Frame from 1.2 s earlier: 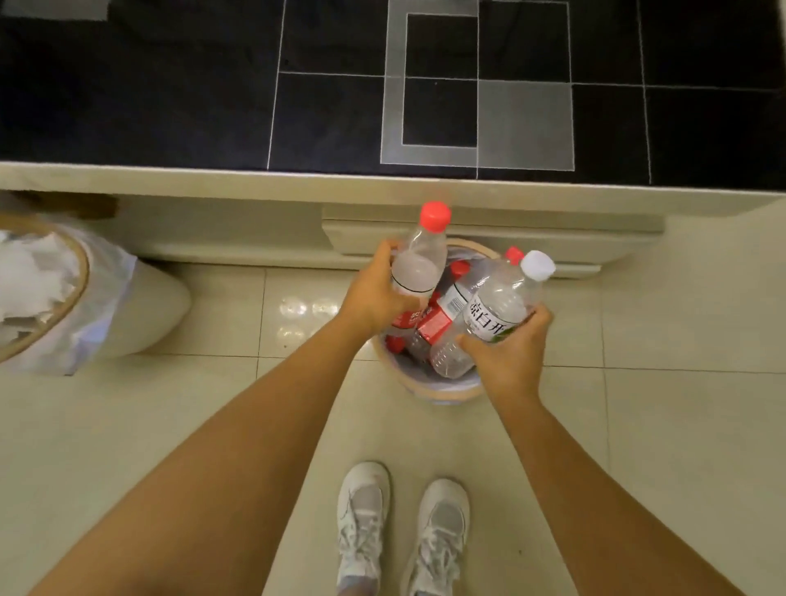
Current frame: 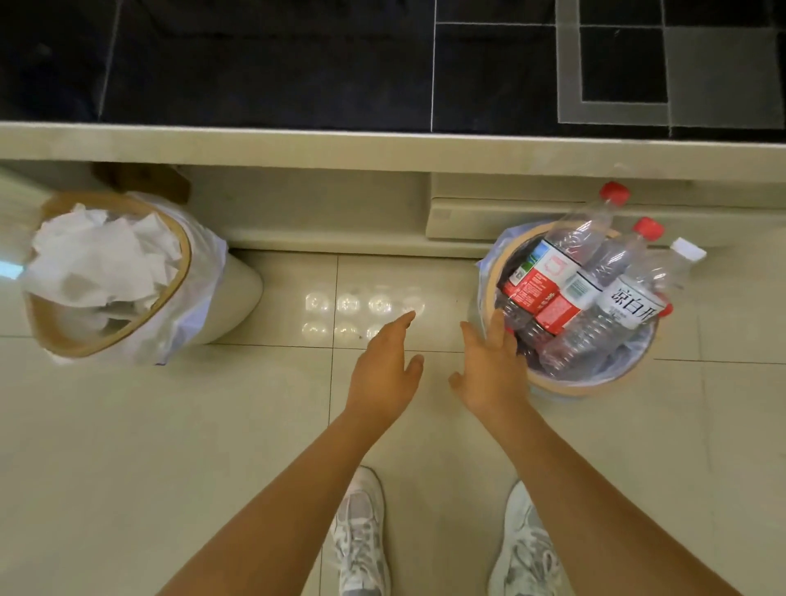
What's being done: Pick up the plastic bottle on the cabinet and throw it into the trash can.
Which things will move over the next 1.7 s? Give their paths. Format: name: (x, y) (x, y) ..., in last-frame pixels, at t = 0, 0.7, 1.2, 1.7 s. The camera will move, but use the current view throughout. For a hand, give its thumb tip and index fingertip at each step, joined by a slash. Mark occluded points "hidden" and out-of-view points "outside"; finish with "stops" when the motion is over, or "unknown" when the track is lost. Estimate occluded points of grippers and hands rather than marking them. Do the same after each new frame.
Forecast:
round trash can holding bottles: (569, 310) (440, 310) (344, 279) (364, 278)
tan-rimmed trash can holding white paper: (129, 280) (129, 280) (129, 280) (177, 280)
left hand: (419, 351)/(411, 306) (322, 325)/(307, 279) (232, 319)/(209, 265) (218, 320)/(221, 280)
right hand: (454, 371)/(465, 319) (357, 337)/(348, 278) (271, 321)/(245, 266) (301, 327)/(285, 268)

